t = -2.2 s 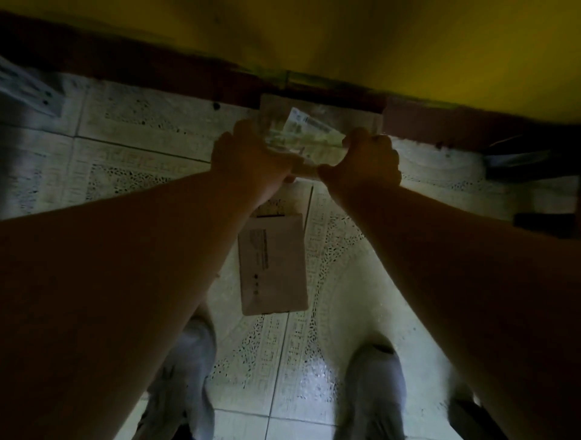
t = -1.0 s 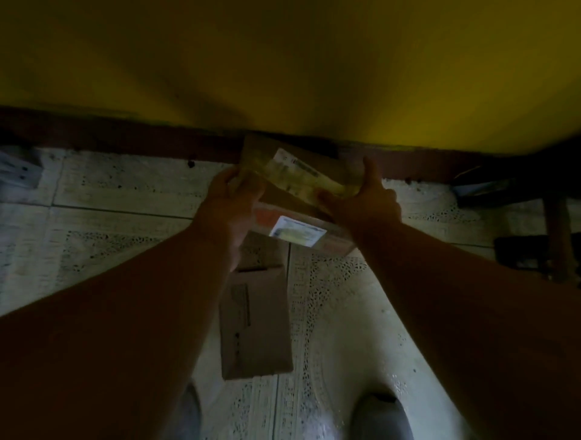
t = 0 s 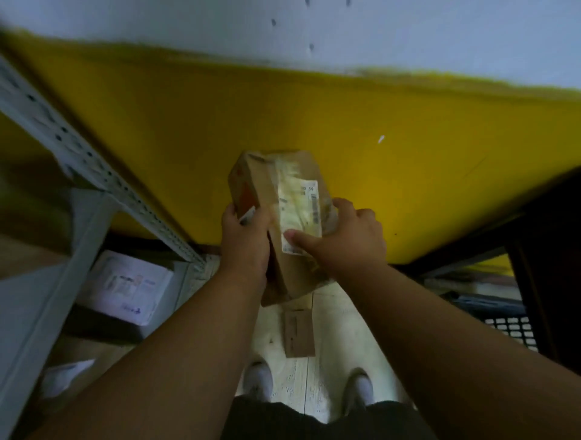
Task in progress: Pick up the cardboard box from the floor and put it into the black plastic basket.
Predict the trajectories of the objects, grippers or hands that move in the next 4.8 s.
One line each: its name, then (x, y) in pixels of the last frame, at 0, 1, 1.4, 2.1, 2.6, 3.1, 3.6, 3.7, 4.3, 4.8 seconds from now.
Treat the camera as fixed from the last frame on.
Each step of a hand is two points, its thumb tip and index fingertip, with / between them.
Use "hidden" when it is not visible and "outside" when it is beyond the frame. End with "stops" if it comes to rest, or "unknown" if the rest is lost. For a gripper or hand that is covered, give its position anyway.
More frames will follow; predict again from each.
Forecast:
crumpled cardboard box with clear tape: (283, 222) hidden hidden hidden hidden hidden hidden hidden outside outside

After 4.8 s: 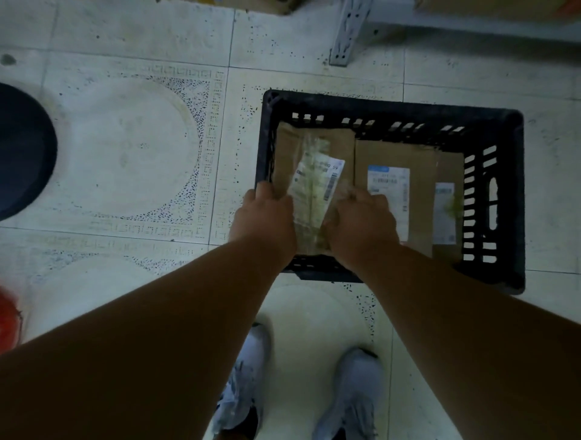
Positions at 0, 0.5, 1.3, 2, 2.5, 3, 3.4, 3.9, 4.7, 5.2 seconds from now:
left hand: (287, 228)/(284, 205) (313, 245)/(321, 215) unknown
right hand: (334, 218)/(335, 208) (343, 217)/(350, 200) unknown

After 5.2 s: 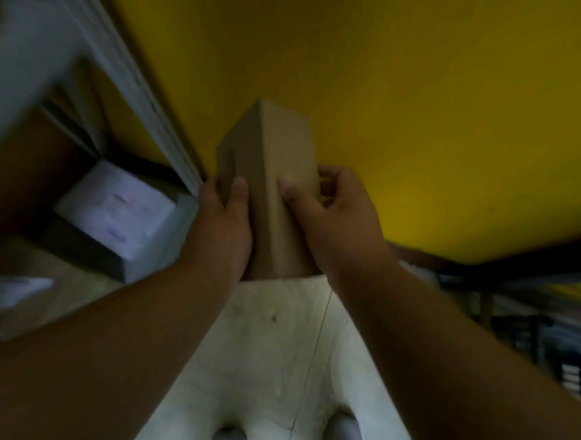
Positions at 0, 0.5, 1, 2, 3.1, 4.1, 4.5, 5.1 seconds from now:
small cardboard box with white label: (270, 191) hidden hidden hidden hidden hidden hidden outside

